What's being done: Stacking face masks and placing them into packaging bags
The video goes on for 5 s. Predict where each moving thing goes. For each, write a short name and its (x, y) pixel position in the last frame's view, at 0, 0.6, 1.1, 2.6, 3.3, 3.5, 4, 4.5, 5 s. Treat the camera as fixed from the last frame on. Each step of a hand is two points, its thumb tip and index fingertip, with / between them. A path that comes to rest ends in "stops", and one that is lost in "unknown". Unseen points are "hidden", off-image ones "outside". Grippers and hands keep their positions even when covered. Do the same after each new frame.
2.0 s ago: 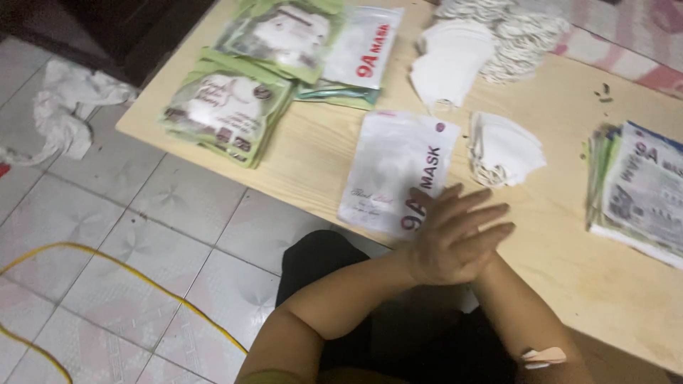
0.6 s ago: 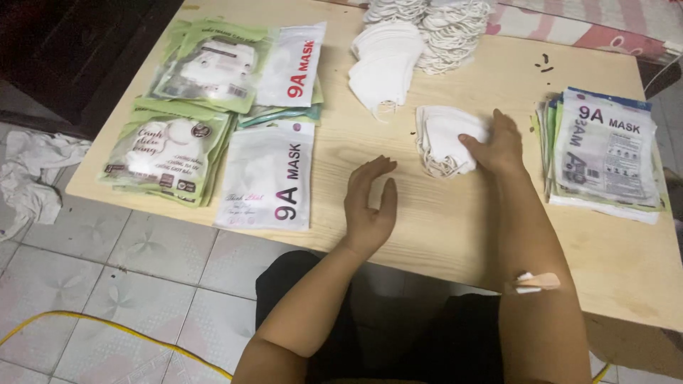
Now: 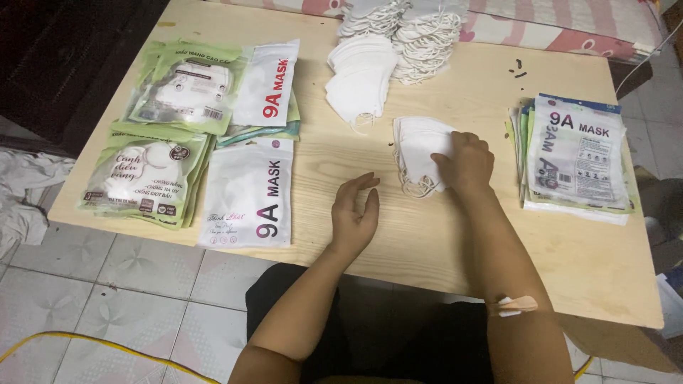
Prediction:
small pile of white masks: (423, 153) (443, 124) stops
stack of white folded masks: hidden hidden (408, 190) (384, 201) (378, 191) (398, 200) (394, 201) (390, 204) (379, 198)
left hand: (372, 192)/(374, 178) (380, 193)/(384, 183) (399, 175)/(385, 160) (367, 182)/(378, 171) (363, 174)/(372, 163) (374, 176)/(382, 169) (380, 178)/(386, 171) (372, 182)/(376, 175) (367, 177)/(373, 171)
right hand: (436, 157)/(453, 137) (437, 169)/(443, 160) (416, 187)/(421, 174) (431, 170)/(441, 147) (435, 168)/(440, 157) (409, 181)/(412, 173) (426, 157)/(432, 146) (437, 163)/(445, 157) (431, 161)/(439, 150)

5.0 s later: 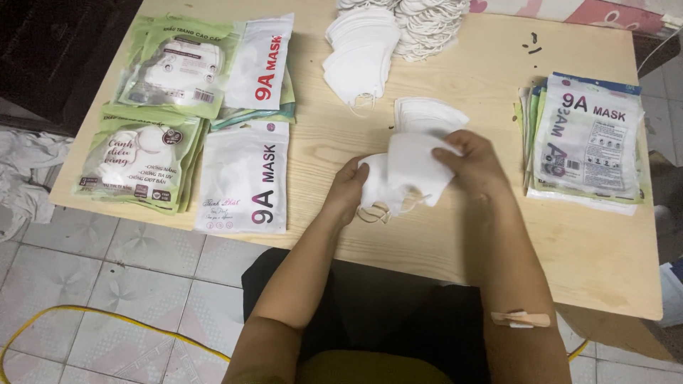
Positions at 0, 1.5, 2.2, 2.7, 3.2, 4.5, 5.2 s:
stack of white folded masks: (378, 186) (384, 183) (388, 178) (390, 181) (392, 177) (388, 184) (395, 186)
right hand: (432, 149)/(441, 138) (460, 132)/(468, 126) (423, 153)/(428, 146) (415, 162)/(416, 154) (423, 154)/(428, 147) (474, 123)/(485, 120) (431, 132)/(443, 121)

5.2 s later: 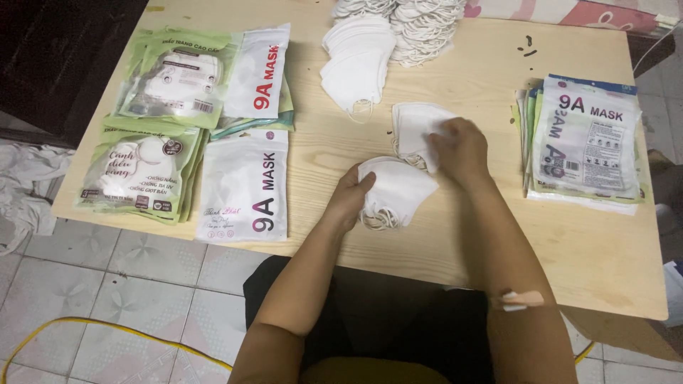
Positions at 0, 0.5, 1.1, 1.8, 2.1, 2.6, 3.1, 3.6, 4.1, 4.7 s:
stack of white folded masks: (396, 191) (394, 191) (394, 187) (392, 190) (393, 193) (388, 199) (397, 195) (390, 193) (386, 195) (383, 195)
left hand: (373, 171)/(375, 162) (373, 172)/(375, 162) (369, 163)/(371, 157) (372, 177)/(365, 146) (374, 180)/(388, 174) (373, 158)/(382, 165) (381, 172)/(385, 173) (372, 173)/(376, 174) stops
right hand: (430, 137)/(441, 126) (441, 136)/(445, 131) (420, 169)/(423, 164) (430, 137)/(451, 111) (427, 140)/(440, 126) (412, 174)/(417, 158) (430, 125)/(448, 103) (442, 138)/(450, 127) (463, 151)/(461, 135) (440, 155)/(438, 153)

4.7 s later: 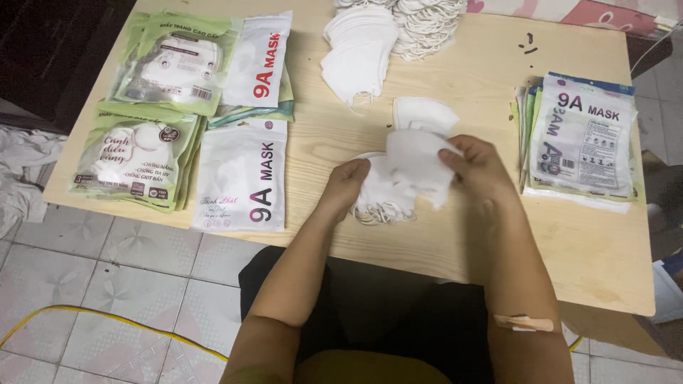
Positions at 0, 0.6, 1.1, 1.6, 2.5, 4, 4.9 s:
right hand: (442, 151)/(440, 149) (419, 162)/(419, 155) (445, 153)/(453, 144) (488, 138)/(498, 124) (450, 154)/(453, 144) (432, 150)/(439, 132) (428, 117)/(451, 95)

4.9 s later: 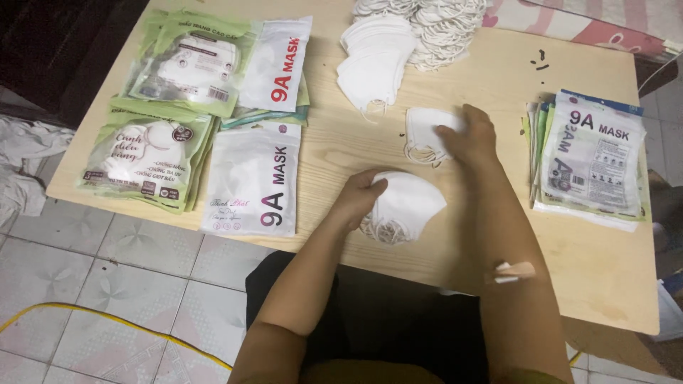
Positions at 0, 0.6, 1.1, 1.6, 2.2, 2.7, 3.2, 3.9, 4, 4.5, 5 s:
small pile of white masks: (432, 133) (462, 138) (420, 190) (412, 195) (447, 168) (416, 195) (454, 174) hidden hidden hidden hidden
stack of white folded masks: (404, 205) (401, 204) (395, 202) (397, 203) (391, 200) (398, 204) (398, 202) (394, 196) (391, 195) (371, 168) (371, 168)
white folded mask with ear loops: hidden hidden hidden hidden hidden hidden hidden hidden (394, 179) (378, 220) (379, 219)
left hand: (387, 179)/(391, 171) (384, 176)/(389, 168) (379, 173)/(381, 167) (384, 171)/(387, 172) (374, 170)/(377, 169) (382, 172)/(386, 172) (383, 184)/(385, 162) (367, 165)/(373, 156) (360, 164)/(366, 157) (352, 181)/(359, 174) (354, 182)/(362, 178)
right hand: (441, 128)/(464, 107) (476, 137)/(488, 123) (433, 182)/(433, 167) (419, 185)/(423, 172) (473, 162)/(481, 158) (424, 181)/(429, 174) (463, 165)/(467, 165) (435, 165)/(436, 156) (421, 149)/(437, 135) (364, 61)/(414, 37) (362, 64)/(402, 60)

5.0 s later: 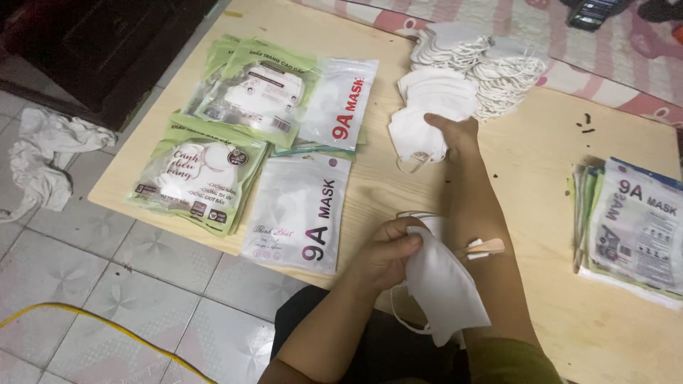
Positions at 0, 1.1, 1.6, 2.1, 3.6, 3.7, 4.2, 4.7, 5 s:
fanned pile of white masks: (431, 112) (511, 258) (611, 263) stops
white folded mask with ear loops: (443, 284) (406, 249) (433, 262) (426, 253) (425, 251) (425, 256) (446, 266) (438, 260) (428, 258)
left hand: (417, 240)/(426, 237) (386, 214)/(391, 209) (416, 237)/(424, 232) (419, 232)/(423, 224) (420, 230)/(429, 228) (425, 230)/(433, 230) (434, 242)/(436, 237) (423, 236)/(428, 230) (426, 236)/(431, 232)
right hand: (421, 113)/(458, 113) (465, 240)/(497, 236) (467, 248)/(480, 226) (486, 233)/(499, 230) (505, 240)/(507, 237) (494, 247)/(494, 242) (503, 232)/(512, 223) (522, 231)/(526, 227) (507, 248)/(520, 237)

